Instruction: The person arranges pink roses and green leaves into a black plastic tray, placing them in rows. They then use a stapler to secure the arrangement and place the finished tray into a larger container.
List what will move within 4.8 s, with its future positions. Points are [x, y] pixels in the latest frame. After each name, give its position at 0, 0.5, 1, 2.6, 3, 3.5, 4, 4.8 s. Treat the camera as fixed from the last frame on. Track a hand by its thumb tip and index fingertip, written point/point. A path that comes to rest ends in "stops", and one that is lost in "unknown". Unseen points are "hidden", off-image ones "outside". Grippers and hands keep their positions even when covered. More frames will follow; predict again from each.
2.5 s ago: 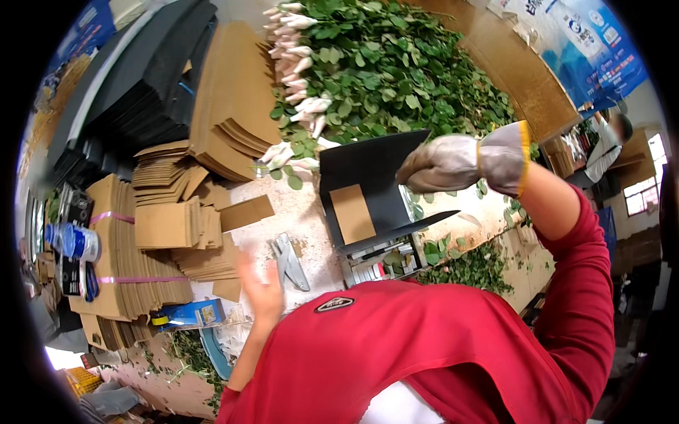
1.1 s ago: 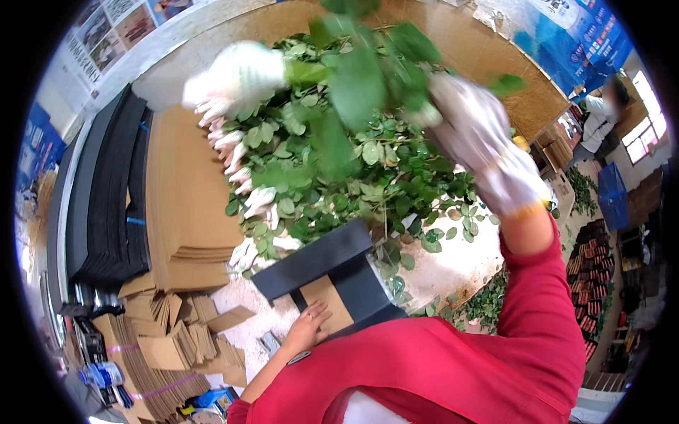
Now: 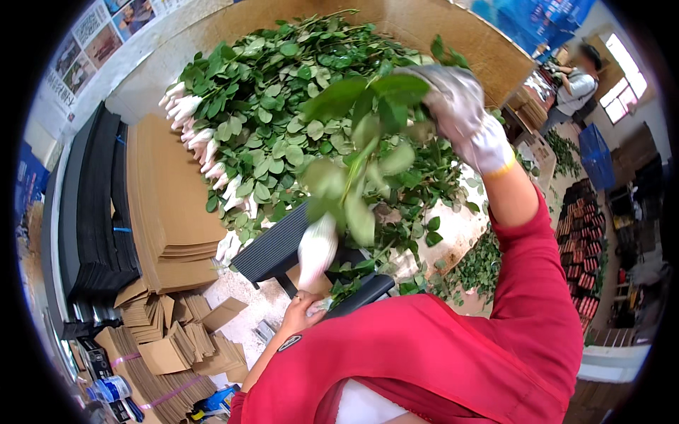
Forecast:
long-stemmed pink rose: [355, 175] [346, 265] [341, 279] hidden hidden hidden hidden hidden
large bunch of leafy roses: [271, 90] [271, 90] [271, 90] outside [278, 104] [267, 64] [255, 76] [255, 76]
small bunch of pink roses: hidden hidden hidden hidden hidden hidden [260, 110] outside
left hand: [323, 313]/[321, 298] [323, 314]/[323, 299] [324, 315]/[322, 303] [326, 307]/[322, 289] [317, 313]/[315, 296] [252, 302]/[251, 300] [224, 182]/[204, 173] [221, 163]/[215, 149]
right hand: [419, 101]/[404, 75] [393, 258]/[386, 245] [367, 192]/[348, 173] outside [292, 134]/[290, 127] [279, 96]/[260, 86] [281, 100]/[280, 85] outside

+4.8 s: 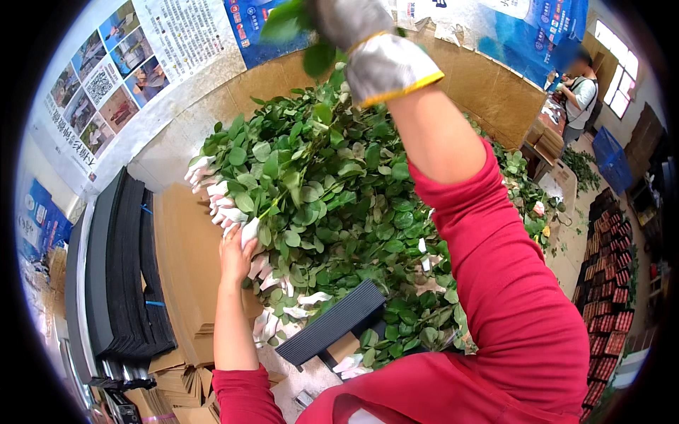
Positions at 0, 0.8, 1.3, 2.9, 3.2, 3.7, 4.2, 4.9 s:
small bunch of pink roses: [308, 26] [454, 3] [265, 91] [414, 25] [331, 112] [433, 60] [556, 92] [389, 320]
left hand: [251, 239]/[244, 225] [269, 228]/[258, 217] [207, 213]/[215, 210] [255, 243]/[246, 226] [240, 196]/[232, 175] [274, 268]/[275, 251] [289, 337]/[281, 322] [374, 377]/[359, 355]
right hand: [273, 29]/[275, 12] outside [227, 81]/[226, 77] outside [285, 98]/[274, 88] outside [628, 77]/[576, 23] [383, 330]/[374, 318]

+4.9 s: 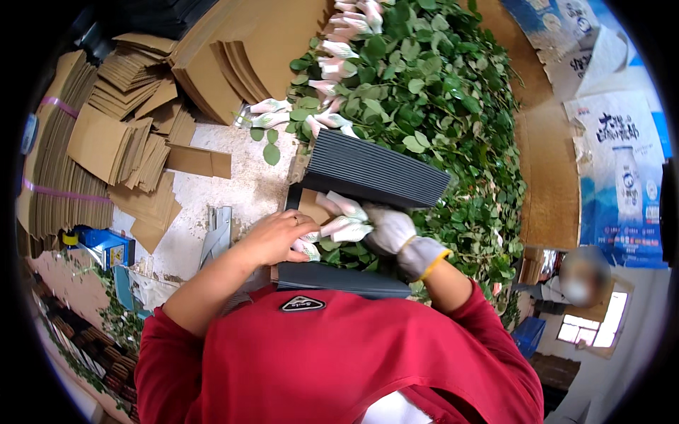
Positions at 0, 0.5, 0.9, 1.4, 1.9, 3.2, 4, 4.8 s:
small bunch of pink roses: [366, 226] [376, 238] [342, 225] [354, 230] [342, 228] [333, 231] stops
pink rosebud on a leafy stem: hidden hidden hidden [562, 155] [438, 60] stops
white mesh bud sleeve: hidden hidden hidden [319, 198] [319, 198] [201, 246] [172, 234] [172, 234]
white mesh bud sleeve: hidden hidden hidden [305, 255] [305, 255] [305, 255] [307, 256] [270, 237]
white mesh bud sleeve: hidden hidden hidden [569, 150] [438, 60] stops
left hand: [302, 261]/[313, 227] [302, 251]/[312, 229] [304, 243]/[312, 216] [304, 246]/[315, 220] [305, 245]/[314, 220] [207, 210]/[199, 198] [286, 241]/[286, 243] [239, 231]/[239, 236]
right hand: [359, 228]/[360, 211] [376, 241]/[358, 214] [342, 221]/[331, 203] [517, 170]/[537, 146] [355, 231]/[352, 208] [333, 257]/[321, 221] [334, 257]/[320, 224] [341, 259]/[324, 223]

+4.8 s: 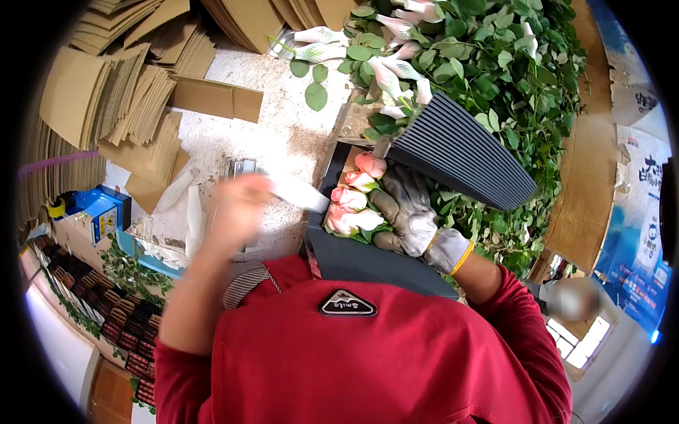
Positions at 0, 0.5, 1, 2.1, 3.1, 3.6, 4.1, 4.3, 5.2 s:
wide-open pale pink rose: [342, 220] [342, 220] [342, 220] [347, 233] [359, 240] [467, 335] [487, 334] [461, 296] [597, 365]
white mesh bud sleeve: [297, 193] [205, 180] [205, 180] [205, 180] hidden hidden hidden hidden hidden
white mesh bud sleeve: [367, 219] [367, 219] [215, 236] [215, 236] hidden hidden hidden hidden hidden
left hand: [264, 191]/[263, 195] [340, 223]/[347, 208] [323, 222]/[319, 209] [339, 250]/[343, 220] [336, 230]/[367, 215] [334, 205]/[351, 201] [330, 196]/[348, 192] [330, 197]/[350, 192] [322, 180]/[344, 179]
right hand: [380, 234]/[368, 190] [381, 233]/[371, 186] [381, 238]/[371, 192] [387, 232]/[377, 197] [380, 266]/[361, 248] [473, 355]/[466, 333] [486, 354]/[500, 335] [457, 324]/[478, 311] [604, 361]/[609, 352]

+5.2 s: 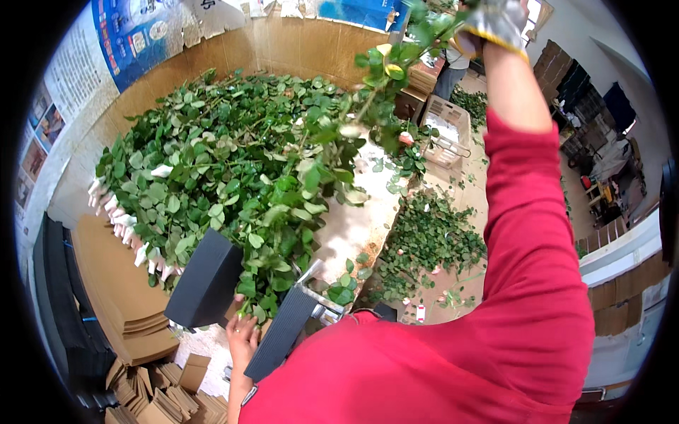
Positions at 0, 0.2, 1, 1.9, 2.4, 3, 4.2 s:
small bunch of pink roses: [263, 281] [263, 281] [263, 281] [264, 301] [276, 309] [282, 294] [278, 309]
wide-open pale pink rose: [446, 16] [465, 19] [490, 131] hidden hidden hidden hidden
left hand: [256, 332]/[256, 319] [256, 332]/[257, 319] [250, 336]/[251, 323] [267, 334]/[252, 321] [278, 342]/[269, 330] [280, 341]/[264, 324] [284, 343]/[267, 325]
right hand: [434, 6]/[421, 1] outside [492, 143]/[492, 146] [272, 311]/[274, 308] [272, 315]/[267, 311] [275, 278]/[269, 265] [263, 300]/[246, 305]

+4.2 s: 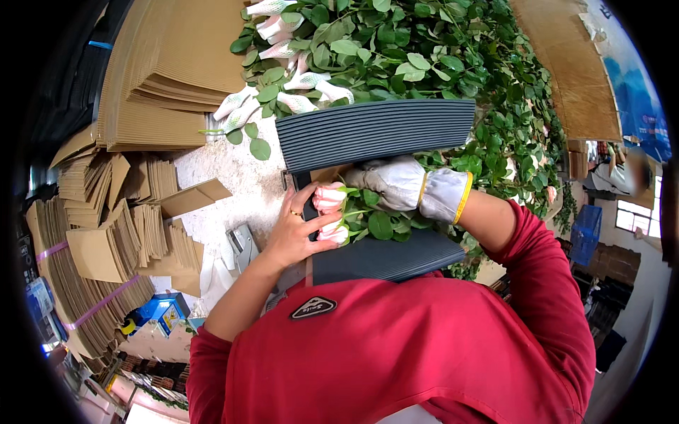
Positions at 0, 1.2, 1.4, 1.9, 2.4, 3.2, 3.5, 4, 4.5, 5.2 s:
pink rosebud on a leafy stem: outside outside outside outside [342, 195] [336, 199] [338, 200] [329, 207] stops
white mesh bud sleeve: outside outside outside outside [342, 196] [340, 197] [341, 198] [241, 221] [216, 211] [216, 211]
left hand: [333, 247]/[337, 216] [323, 212]/[324, 187] [316, 214]/[317, 184] [327, 215]/[329, 187] [332, 213]/[332, 182] [323, 205]/[333, 186] [323, 206]/[335, 187] [250, 245]/[233, 219] [327, 227]/[322, 198] [323, 227]/[325, 198]
right hand: [365, 191]/[341, 179] [438, 204]/[440, 179] [463, 136]/[462, 128] [533, 21]/[533, 13] [407, 191]/[400, 181] [394, 168]/[375, 158] [381, 168]/[370, 146] [428, 210]/[420, 189] [344, 201]/[347, 192] [354, 238]/[366, 228]

